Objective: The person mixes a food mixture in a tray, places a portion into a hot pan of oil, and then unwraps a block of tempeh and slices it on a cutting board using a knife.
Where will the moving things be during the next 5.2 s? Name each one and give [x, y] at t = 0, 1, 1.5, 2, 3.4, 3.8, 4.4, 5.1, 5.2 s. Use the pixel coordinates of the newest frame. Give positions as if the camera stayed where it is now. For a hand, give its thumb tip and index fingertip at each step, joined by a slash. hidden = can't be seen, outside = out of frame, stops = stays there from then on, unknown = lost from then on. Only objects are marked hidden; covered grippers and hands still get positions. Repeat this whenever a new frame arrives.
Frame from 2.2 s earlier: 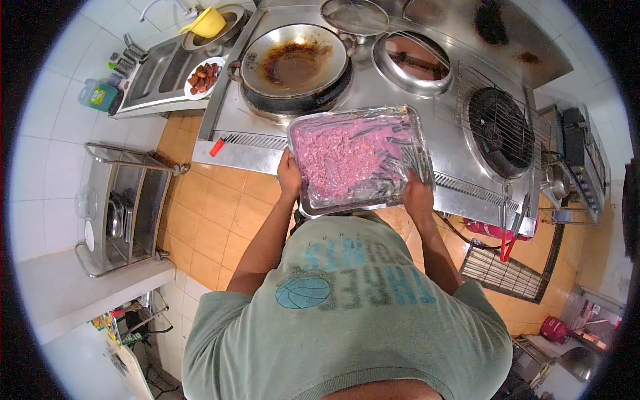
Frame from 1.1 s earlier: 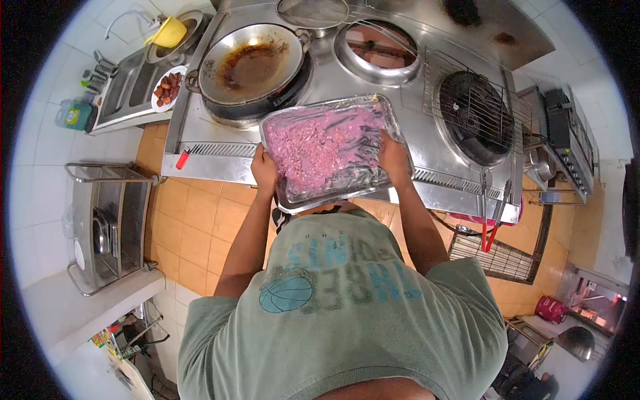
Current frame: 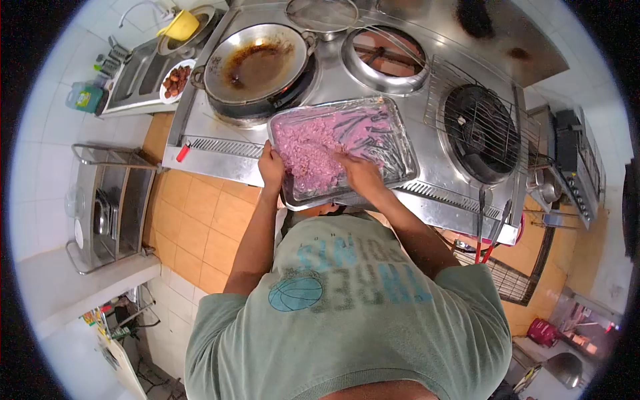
metal tray of pink mixture: [341, 150] [320, 169] [314, 171] [315, 172] [317, 171] [326, 169] [362, 138] [359, 134] [359, 132]
metal spoon: [328, 151] [297, 151] [301, 159] [322, 166] [286, 164] [319, 194] [384, 155] [376, 137] [377, 151]
left hand: [273, 149]/[270, 140] [258, 153]/[260, 141] [257, 154]/[257, 140] [258, 153]/[260, 141] [256, 153]/[259, 141] [257, 154]/[255, 144] [293, 114]/[292, 107] [299, 128]/[290, 116] [291, 138]/[285, 125]
right hand: [350, 167]/[336, 154] [311, 172]/[309, 156] [310, 167]/[313, 157] [334, 185]/[334, 175] [303, 177]/[301, 170] [342, 205]/[336, 198] [395, 174]/[393, 165] [389, 161]/[386, 149] [389, 172]/[389, 161]

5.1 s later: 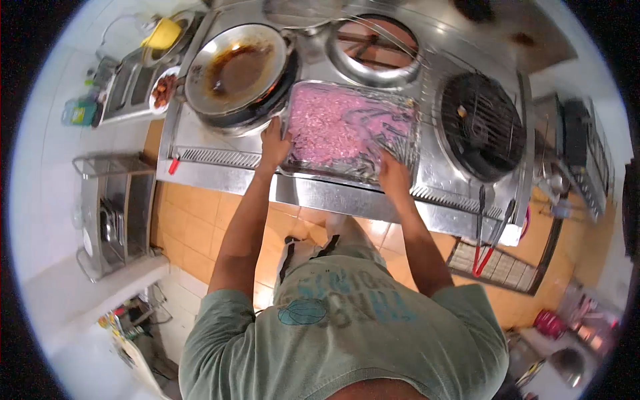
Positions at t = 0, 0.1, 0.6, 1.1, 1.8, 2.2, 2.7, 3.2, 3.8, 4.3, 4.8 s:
metal tray of pink mixture: [350, 134] [350, 131] [331, 145] hidden hidden hidden hidden hidden hidden hidden hidden
metal spoon: [368, 137] [370, 151] hidden hidden hidden hidden hidden hidden hidden hidden hidden
left hand: [288, 131]/[277, 118] [278, 144]/[271, 130] [260, 296]/[258, 290] [287, 388]/[285, 387] outside outside outside outside outside outside outside
right hand: [382, 163]/[379, 149] [382, 174]/[384, 161] [349, 185]/[354, 172] [234, 384]/[231, 379] outside outside outside outside outside outside outside

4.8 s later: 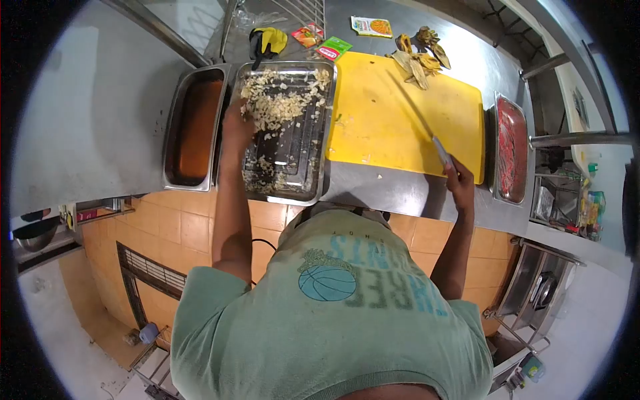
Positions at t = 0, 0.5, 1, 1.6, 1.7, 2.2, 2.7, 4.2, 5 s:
large steel kitchen knife: [427, 128] [448, 122] [449, 156] [452, 147] [458, 149] [456, 152] [434, 164] [422, 166] [420, 158]
small garlic piece: hidden hidden hidden [303, 80] [328, 78] [410, 129] stops
left hand: [249, 113]/[245, 99] [307, 95]/[296, 80] [314, 82]/[313, 74] [311, 75]/[312, 72] [326, 75]/[329, 72] [413, 130]/[415, 122] [406, 131]/[407, 129] stops
right hand: [447, 164]/[447, 156] [455, 159]/[456, 153] [449, 208]/[446, 192] [456, 200]/[444, 190] [456, 205]/[449, 188] [454, 197]/[452, 192] [439, 209]/[450, 190] [432, 217]/[438, 187] [427, 211]/[436, 178]

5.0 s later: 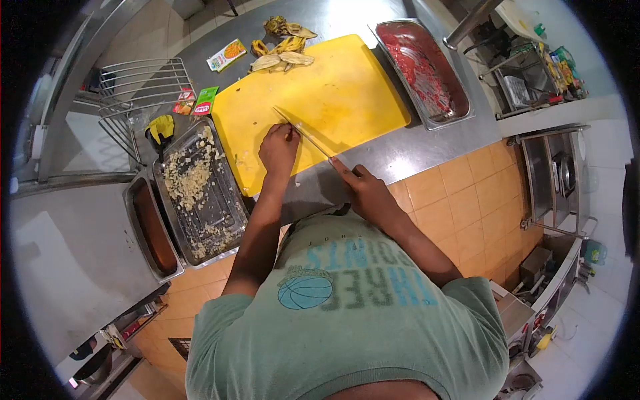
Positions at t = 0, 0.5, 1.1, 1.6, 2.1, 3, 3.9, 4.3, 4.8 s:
large steel kitchen knife: [317, 146] [305, 133] [308, 138] [311, 143] [301, 135] [295, 134] [374, 151] [347, 156] [339, 136]
small garlic piece: [293, 128] [291, 125] [294, 127] [292, 130] [292, 132] [292, 133] [308, 128] [289, 128] [182, 185]
left hand: [293, 132]/[290, 129] [293, 132]/[290, 127] [292, 133]/[290, 128] [291, 134]/[290, 131] [290, 135]/[288, 132] [290, 135]/[287, 132] [315, 144]/[315, 134] [287, 143]/[293, 133] [185, 178]/[183, 174]
right hand: [351, 191]/[335, 159] [337, 174]/[322, 145] [340, 183]/[326, 153] [344, 186]/[330, 156] [332, 174]/[319, 148] [327, 174]/[313, 147] [393, 204]/[393, 175] [371, 209]/[368, 181] [363, 177]/[358, 153]

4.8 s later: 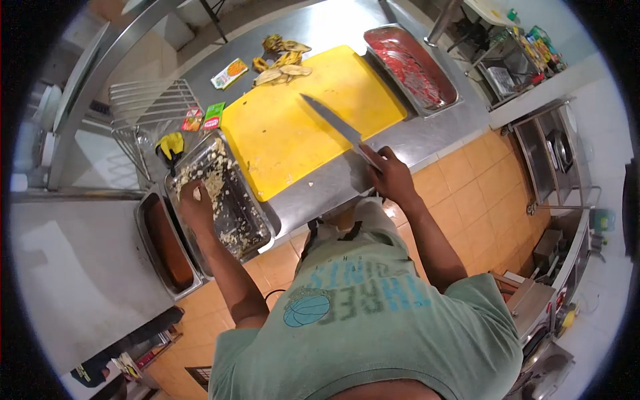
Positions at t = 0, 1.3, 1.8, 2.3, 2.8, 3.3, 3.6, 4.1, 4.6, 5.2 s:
large steel kitchen knife: [345, 131] [516, 101] [503, 61] [452, 2] outside outside outside outside outside outside
left hand: [199, 185]/[197, 182] [516, 86]/[515, 89] [508, 51]/[504, 53] [463, 7]/[461, 9] outside outside outside outside outside outside
right hand: [371, 167]/[365, 145] [529, 130]/[530, 119] [519, 81]/[517, 72] [471, 10]/[465, 6] outside outside outside outside outside outside

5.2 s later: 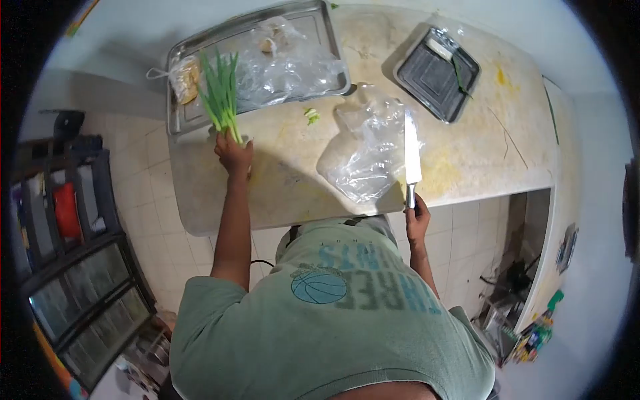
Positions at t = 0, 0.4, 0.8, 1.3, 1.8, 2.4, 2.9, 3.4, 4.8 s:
large steel kitchen knife: [412, 168] [418, 182] [453, 178] [493, 160] [502, 118] [503, 88] [513, 101] [491, 131] [483, 137]
tempeh block in clear plastic: [438, 48] [438, 48] [438, 48] [430, 49] [459, 65] [469, 96] [471, 133] [458, 155] [457, 172]
left hand: [247, 143]/[231, 132] [299, 131]/[289, 112] [420, 77]/[416, 65] [430, 41]/[415, 45] [453, 58]/[443, 59] [459, 88]/[454, 87] [451, 126]/[441, 117] [456, 150]/[453, 152] [459, 170]/[461, 161]
right hand: [408, 209]/[411, 194] [410, 225]/[414, 210] [444, 210]/[446, 200] [491, 186]/[490, 182] [496, 138]/[493, 138] [488, 109]/[491, 110] [496, 120]/[501, 119] [474, 145]/[477, 146] [465, 171]/[470, 168]

